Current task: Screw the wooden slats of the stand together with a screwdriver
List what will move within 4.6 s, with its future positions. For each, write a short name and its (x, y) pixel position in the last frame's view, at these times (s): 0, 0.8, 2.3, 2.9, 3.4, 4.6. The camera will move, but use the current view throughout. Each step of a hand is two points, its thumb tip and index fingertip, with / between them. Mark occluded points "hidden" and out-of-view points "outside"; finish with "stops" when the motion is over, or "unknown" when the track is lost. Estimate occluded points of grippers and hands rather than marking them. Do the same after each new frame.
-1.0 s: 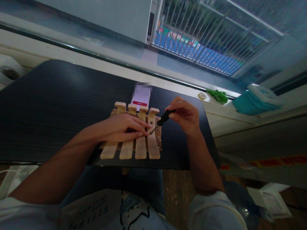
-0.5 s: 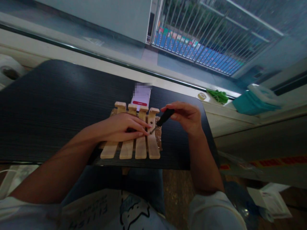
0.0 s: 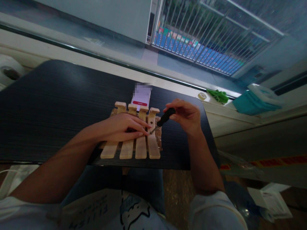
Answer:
right hand: (168, 118)/(165, 106) (166, 117)/(172, 108) (167, 118)/(172, 109) (169, 120)/(171, 109) (167, 117)/(166, 106) (165, 117)/(171, 107)

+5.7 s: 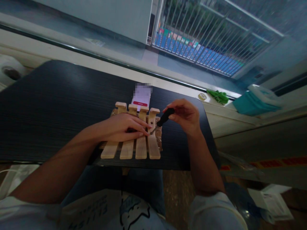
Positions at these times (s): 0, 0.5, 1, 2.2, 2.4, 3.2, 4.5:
right hand: (167, 118)/(167, 107) (167, 118)/(170, 110) (168, 115)/(167, 107) (166, 117)/(174, 109) (168, 117)/(171, 109) (167, 117)/(170, 108) (167, 120)/(166, 109)

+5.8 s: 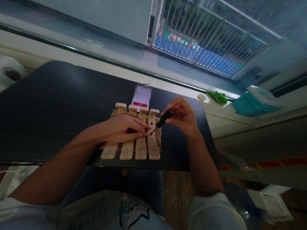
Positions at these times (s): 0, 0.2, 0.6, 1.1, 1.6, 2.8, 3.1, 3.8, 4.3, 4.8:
right hand: (164, 122)/(170, 108) (163, 122)/(170, 109) (162, 123)/(164, 111) (162, 123)/(166, 114) (161, 123)/(168, 115) (165, 123)/(163, 110) (164, 124)/(165, 111) (163, 121)/(166, 109) (166, 121)/(164, 110) (165, 125)/(163, 113)

